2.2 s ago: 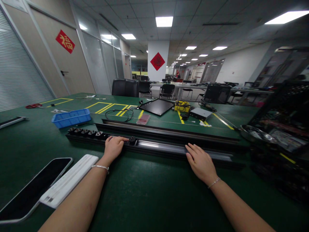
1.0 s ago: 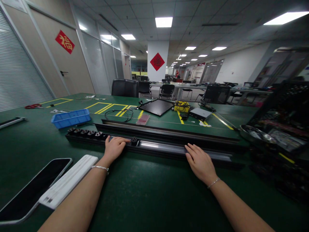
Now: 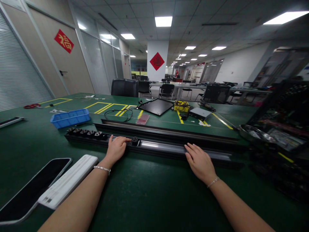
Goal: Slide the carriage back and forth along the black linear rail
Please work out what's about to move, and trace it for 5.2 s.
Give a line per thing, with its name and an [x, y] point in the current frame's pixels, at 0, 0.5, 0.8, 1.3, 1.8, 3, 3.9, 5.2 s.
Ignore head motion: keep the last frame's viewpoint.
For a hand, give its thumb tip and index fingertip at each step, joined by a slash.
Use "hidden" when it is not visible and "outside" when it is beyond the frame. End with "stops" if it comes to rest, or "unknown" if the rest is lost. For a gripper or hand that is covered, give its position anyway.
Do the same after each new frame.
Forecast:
left hand: [124, 143]/[131, 142] [127, 143]/[131, 142] [127, 143]/[132, 142] [127, 143]/[132, 142] [129, 143]/[133, 142] [130, 144]/[134, 142] [132, 144]/[135, 141] [133, 145]/[136, 142]

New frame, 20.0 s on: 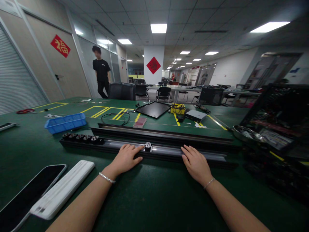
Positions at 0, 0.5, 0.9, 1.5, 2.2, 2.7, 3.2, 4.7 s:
right hand: [183, 155]/[181, 148] [183, 155]/[181, 148] [184, 155]/[181, 148] [184, 155]/[181, 148] [183, 155]/[181, 148] [184, 155]/[181, 148] [184, 155]/[181, 148] [158, 159]/[153, 151]

